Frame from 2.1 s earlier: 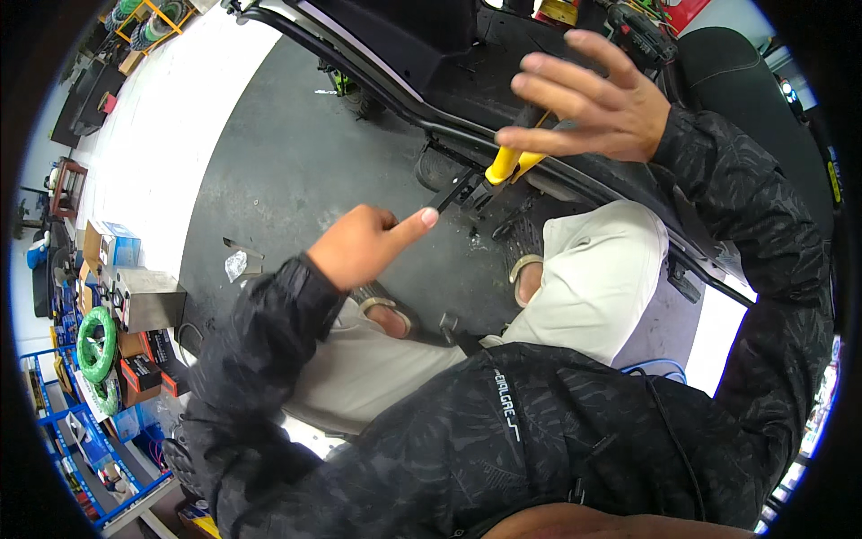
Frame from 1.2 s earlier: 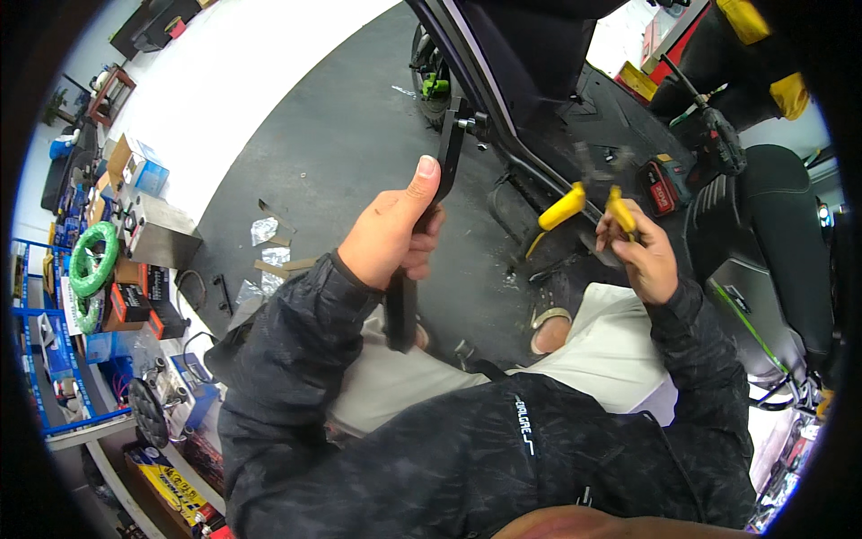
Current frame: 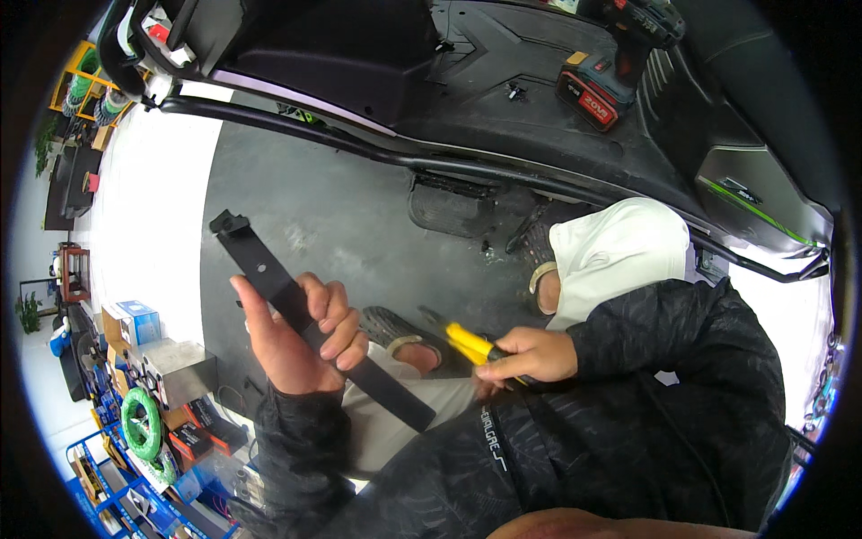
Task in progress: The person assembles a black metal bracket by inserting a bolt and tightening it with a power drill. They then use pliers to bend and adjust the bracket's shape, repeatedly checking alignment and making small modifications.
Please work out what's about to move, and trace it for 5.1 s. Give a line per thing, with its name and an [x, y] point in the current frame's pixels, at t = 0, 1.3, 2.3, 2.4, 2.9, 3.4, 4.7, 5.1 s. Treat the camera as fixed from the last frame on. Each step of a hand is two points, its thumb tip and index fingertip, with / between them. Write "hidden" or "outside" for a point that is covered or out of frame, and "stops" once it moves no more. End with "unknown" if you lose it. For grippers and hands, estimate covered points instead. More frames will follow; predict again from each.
black metal bracket: [307, 323] [363, 196] [396, 245] [395, 241] [404, 223] [402, 214] [385, 188] [386, 185]
yellow-handled pliers: [471, 346] [465, 165] [493, 100] stops
black wing knob bolt: [228, 224] [355, 124] [455, 197] [458, 201] [440, 174] [438, 170] [403, 158] [411, 153]
left hand: [234, 275]/[311, 314] [379, 201]/[379, 229] [429, 257]/[383, 248] [428, 254]/[382, 243] [434, 236]/[396, 241] [430, 225]/[391, 241] [402, 201]/[380, 225] [392, 196]/[400, 227]
right hand: [478, 370]/[479, 386] [497, 217]/[490, 210] [410, 136]/[466, 219] [411, 145]/[459, 220] [428, 144]/[454, 190] [416, 140]/[444, 178] [394, 137]/[411, 168] [392, 127]/[386, 166]

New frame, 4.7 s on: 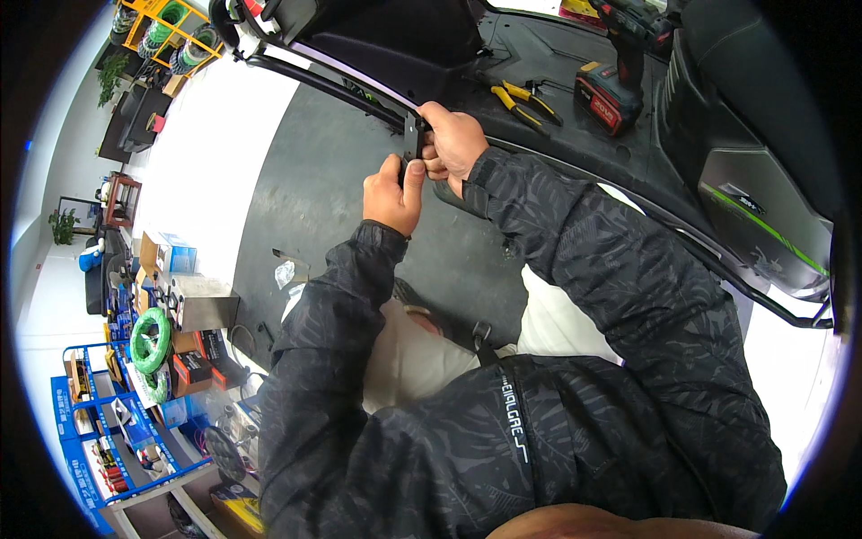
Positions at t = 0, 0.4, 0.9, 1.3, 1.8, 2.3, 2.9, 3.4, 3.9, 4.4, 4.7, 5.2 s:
black metal bracket: [409, 151] [412, 150] [430, 147] [426, 159] [428, 200] [424, 188] [405, 210] [411, 196] [427, 179] [426, 168] [416, 170] [383, 177]
black wing knob bolt: [424, 127] [427, 121] [432, 112] [425, 121] [440, 147] hidden hidden hidden hidden [426, 128] [410, 131] [384, 143]
left hand: [419, 160]/[401, 181] [413, 158]/[419, 189] [428, 156]/[441, 200] [408, 166]/[434, 233] [411, 191]/[423, 271] [446, 194]/[417, 226] [424, 220]/[383, 230] [430, 205]/[396, 220] [435, 186]/[418, 214] [421, 175]/[437, 220] [404, 172]/[431, 230] [368, 181]/[408, 233]
right hand: [420, 110]/[429, 135] [422, 104]/[415, 136] [434, 85]/[439, 131] [420, 97]/[441, 124] [424, 147]/[454, 136] [458, 86]/[428, 138] [411, 145]/[457, 178] [424, 135]/[449, 165] [439, 121]/[448, 148] [425, 99]/[433, 148] [408, 98]/[421, 138] [378, 111]/[400, 152]

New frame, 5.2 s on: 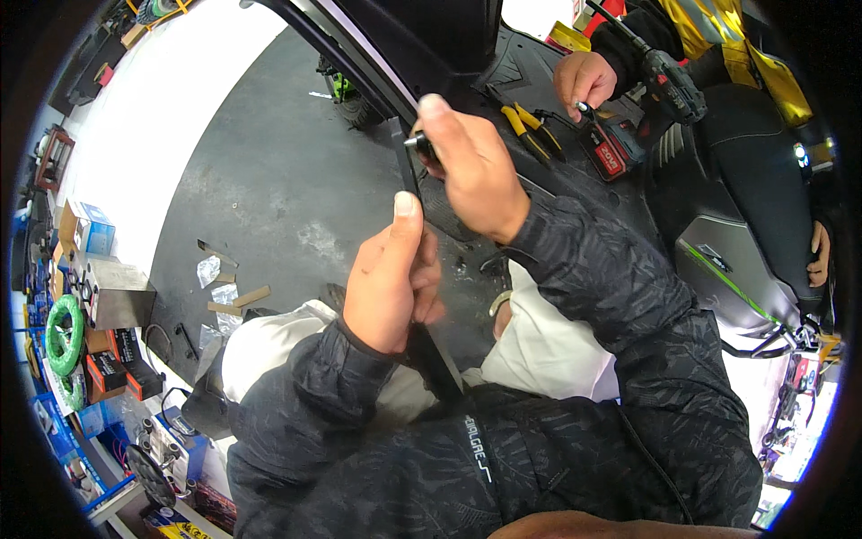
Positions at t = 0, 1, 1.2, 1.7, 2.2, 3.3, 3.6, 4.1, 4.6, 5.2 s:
black metal bracket: [411, 186] [440, 223] [432, 239] [421, 241] [405, 218] [406, 173] [395, 296] [389, 307] [399, 217] [418, 201]
black wing knob bolt: [422, 143] [472, 168] [499, 190] [491, 199] [460, 179] [425, 155] [425, 175] [411, 199] hidden hidden
left hand: [395, 188]/[426, 261] [442, 230]/[436, 279] [456, 252]/[411, 272] [446, 253]/[389, 278] [433, 223]/[381, 261] [413, 184]/[397, 238] [419, 193]/[408, 246] [404, 213]/[400, 262] [427, 230]/[368, 228] [443, 213]/[396, 221]
right hand: [435, 101]/[431, 158] [480, 204]/[465, 162] [489, 220]/[478, 185] [475, 221]/[471, 199] [451, 200]/[451, 185] [422, 170]/[432, 152] [423, 188]/[432, 175] [410, 211]/[421, 196] [467, 155]/[475, 215] [467, 145]/[495, 201]

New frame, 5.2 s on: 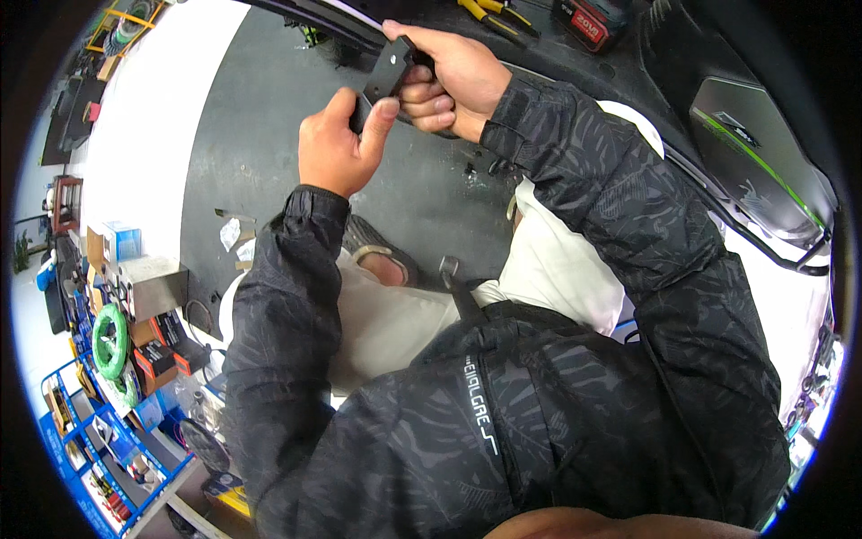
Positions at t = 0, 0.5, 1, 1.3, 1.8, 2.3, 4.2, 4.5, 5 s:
black metal bracket: [369, 97] [366, 110] [403, 162] [408, 157] [377, 140] [386, 83] [398, 102] [394, 96] [385, 123]
black wing knob bolt: hidden [327, 33] [332, 42] [341, 45] [336, 45] [379, 18] [399, 28] [400, 29] [373, 46]
left hand: [394, 101]/[355, 123] [318, 85]/[371, 121] [298, 96]/[432, 110] [328, 97]/[419, 96] [325, 101]/[391, 94] [361, 64]/[401, 72] [399, 65]/[420, 76] [375, 54]/[420, 81] [310, 56]/[404, 89]
right hand: [390, 27]/[436, 71] [381, 22]/[385, 82] [405, 218]/[415, 269] [411, 211]/[434, 259] [383, 196]/[396, 242] [390, 185]/[381, 206] [389, 225]/[371, 230] [389, 225]/[377, 230] [383, 237]/[416, 266]

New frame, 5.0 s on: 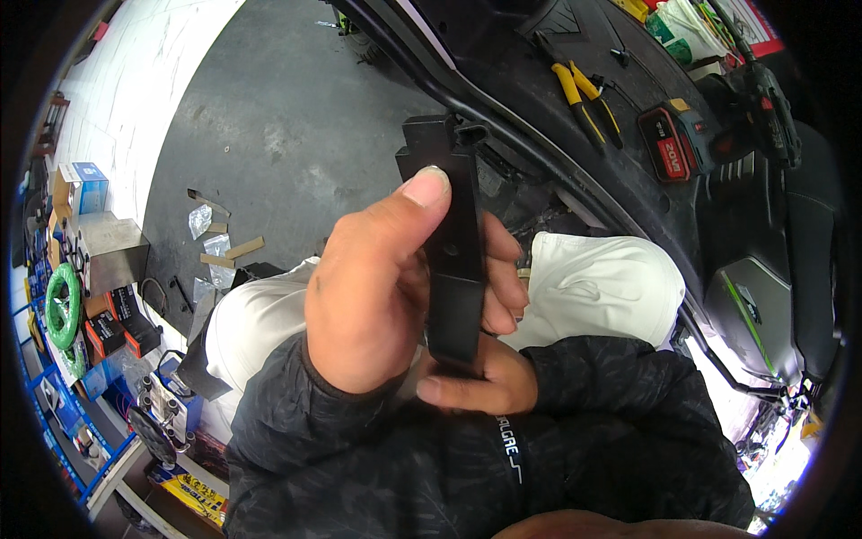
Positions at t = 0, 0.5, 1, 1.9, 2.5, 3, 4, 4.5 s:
black metal bracket: [458, 269] [458, 270] [461, 278] [460, 275] [456, 218] [362, 243] hidden hidden
black wing knob bolt: [470, 135] [474, 136] [487, 143] [485, 139] [458, 65] [271, 138] hidden hidden
left hand: [394, 156]/[505, 249] [395, 166]/[501, 253] [418, 183]/[502, 256] [406, 171]/[505, 253] [504, 240]/[481, 179] [400, 206]/[423, 276] [511, 374]/[507, 329] [479, 413]/[479, 375]
right hand: [420, 390]/[438, 401] [421, 392]/[428, 389] [421, 394]/[423, 385] [421, 392]/[423, 388] [435, 332]/[433, 319] [428, 395]/[414, 322] [437, 269]/[435, 255] [438, 270]/[444, 258]

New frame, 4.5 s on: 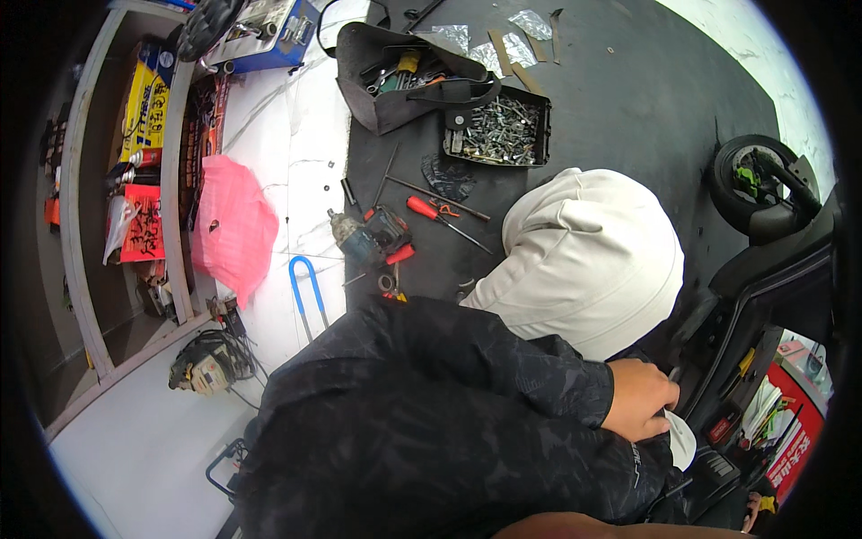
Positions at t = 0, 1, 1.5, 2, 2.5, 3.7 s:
black metal bracket: hidden [620, 266] [695, 323] [719, 349] [745, 345] [720, 356]
yellow-handled pliers: [742, 368] [742, 368] [742, 368] [739, 344] [763, 404] [738, 334]
black wing knob bolt: hidden hidden [745, 278] [760, 347] [805, 317] [779, 319]
left hand: [659, 430]/[660, 410] [670, 409]/[673, 394] [702, 345]/[682, 352] [718, 368]/[702, 356] [777, 337]/[759, 335] [756, 331]/[737, 346]
right hand: [592, 299]/[592, 296] [602, 298]/[604, 296] [726, 386]/[725, 378] [723, 347]/[738, 355] [744, 431]/[748, 385] [708, 354]/[751, 341]

